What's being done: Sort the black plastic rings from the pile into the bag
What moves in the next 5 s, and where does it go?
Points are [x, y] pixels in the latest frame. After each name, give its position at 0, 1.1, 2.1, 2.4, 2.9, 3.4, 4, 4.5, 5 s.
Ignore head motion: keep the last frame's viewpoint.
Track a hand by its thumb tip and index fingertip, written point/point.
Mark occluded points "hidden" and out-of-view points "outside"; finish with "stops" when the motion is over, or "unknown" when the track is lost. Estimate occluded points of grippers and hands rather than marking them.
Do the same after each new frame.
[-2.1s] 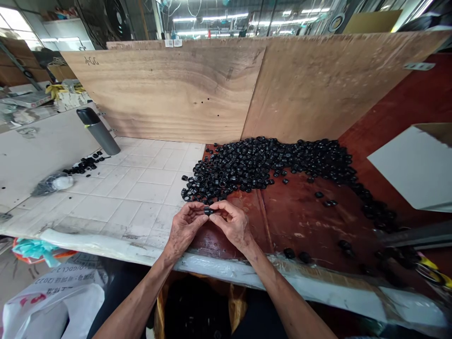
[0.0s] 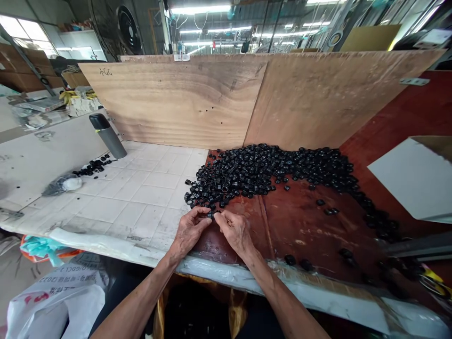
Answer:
black plastic ring: [210, 216] [208, 223] [203, 244] hidden hidden hidden hidden hidden hidden
black plastic ring: [212, 216] [210, 223] [206, 244] hidden hidden hidden hidden hidden hidden
black plastic ring: hidden hidden hidden hidden [193, 217] [199, 221] stops
left hand: [212, 221]/[210, 213] [208, 230]/[206, 222] [200, 255]/[209, 245] [193, 229]/[197, 223] [192, 220]/[195, 214] [199, 226]/[202, 219] [205, 227]/[204, 219] stops
right hand: [217, 215]/[218, 226] [212, 225]/[211, 227] [204, 231]/[211, 241] [220, 219]/[216, 213] [220, 215]/[218, 212] [210, 224]/[206, 219] [209, 222]/[210, 220] [209, 224]/[208, 223] [209, 224]/[204, 222]

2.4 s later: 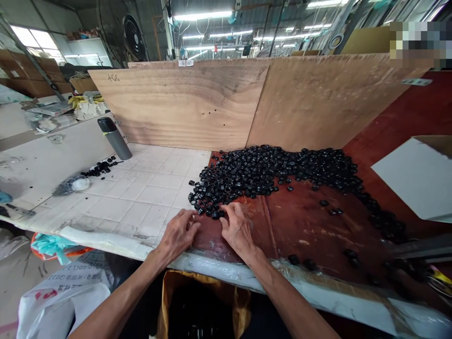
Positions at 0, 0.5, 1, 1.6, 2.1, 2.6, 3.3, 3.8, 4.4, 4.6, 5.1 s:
black plastic ring: hidden [197, 216] [203, 220] [208, 220] stops
left hand: [198, 227]/[201, 222] [196, 219]/[199, 213] [203, 225]/[206, 218] [210, 225]/[208, 218] stops
right hand: [224, 218]/[220, 212] [223, 214]/[221, 211] [214, 222]/[210, 218] [213, 220]/[214, 219] [213, 223]/[212, 221] [213, 222]/[209, 221] [216, 224]/[211, 221] [211, 221]/[212, 221] [212, 225]/[209, 225] [213, 222]/[213, 218] [215, 223]/[211, 221]

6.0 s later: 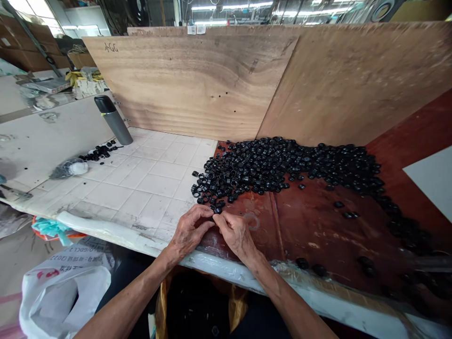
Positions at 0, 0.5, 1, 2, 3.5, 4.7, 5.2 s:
black plastic ring: [213, 218] [215, 216] [211, 216] [192, 260] hidden hidden hidden
black plastic ring: hidden hidden hidden hidden hidden [209, 215] [207, 203]
left hand: [212, 223]/[213, 218] [213, 224]/[214, 219] [213, 221]/[212, 215] [188, 269]/[195, 261] [212, 210]/[216, 207] [207, 217]/[212, 211] [208, 210]/[203, 199]
right hand: [216, 216]/[220, 226] [218, 214]/[220, 225] [217, 218]/[214, 218] [196, 260]/[198, 267] [249, 217]/[248, 214] [219, 213]/[215, 209] [219, 206]/[219, 200]

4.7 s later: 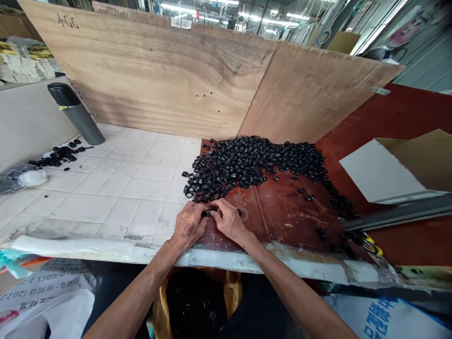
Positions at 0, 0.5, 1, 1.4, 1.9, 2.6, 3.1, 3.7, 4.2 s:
black plastic ring: [206, 214] [206, 204] [212, 206] stops
left hand: [204, 216]/[208, 210] [208, 210]/[202, 199] [213, 212]/[207, 203] stops
right hand: [215, 211]/[211, 207] [218, 205]/[217, 199] [217, 207]/[215, 202] [214, 208]/[212, 204] [216, 207]/[211, 205] [213, 206]/[211, 202] [214, 208]/[213, 206] stops

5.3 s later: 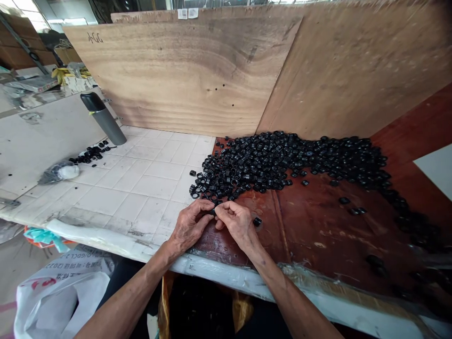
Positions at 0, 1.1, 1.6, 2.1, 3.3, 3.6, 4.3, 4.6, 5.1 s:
black plastic ring: [213, 211] [212, 210] [212, 210] [210, 210] [197, 243] hidden hidden hidden hidden
black plastic ring: [215, 211] [215, 210] [215, 210] [213, 210] [199, 241] hidden hidden hidden hidden
left hand: [210, 216]/[214, 209] [214, 216]/[211, 209] [213, 217]/[212, 209] [212, 215]/[210, 208] [193, 250]/[196, 238] [196, 274]/[199, 270] [193, 218]/[199, 206] [198, 218]/[203, 210] [204, 221]/[204, 211]
right hand: [217, 207]/[217, 213] [216, 214]/[216, 205] [217, 211]/[217, 214] [218, 212]/[222, 222] [199, 243]/[201, 243] [203, 233]/[202, 229] [213, 222]/[206, 218] [213, 220]/[204, 214] [213, 218]/[206, 212]

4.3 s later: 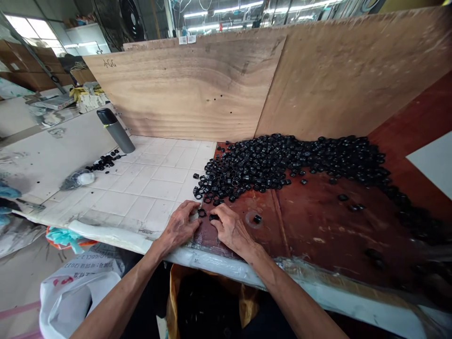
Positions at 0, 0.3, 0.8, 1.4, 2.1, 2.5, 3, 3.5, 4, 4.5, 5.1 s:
black plastic ring: [202, 213] [202, 212] [207, 212] [207, 213] [209, 216] [208, 213] [207, 214] [206, 219] [205, 235] hidden hidden
black plastic ring: [213, 218] [211, 214] [211, 211] [210, 212] [211, 216] [210, 212] [209, 214] [208, 219] [207, 235] hidden hidden
black plastic ring: hidden hidden hidden hidden hidden hidden hidden hidden [226, 206] [226, 208] [214, 210]
left hand: [197, 216]/[203, 206] [202, 216]/[207, 208] [207, 218]/[207, 209] [208, 219]/[209, 211] [209, 221]/[211, 214] [208, 218]/[208, 211] [209, 219]/[210, 213] [206, 225]/[206, 219] [200, 242]/[207, 236] [207, 204]/[211, 204] [211, 216]/[208, 208]
right hand: [216, 220]/[209, 216] [216, 217]/[207, 212] [215, 215]/[209, 210] [212, 215]/[211, 214] [212, 212]/[212, 223] [213, 213]/[215, 222] [213, 214]/[214, 222] [211, 223]/[209, 223] [206, 233]/[212, 241] [227, 209]/[223, 206] [218, 213]/[214, 210]

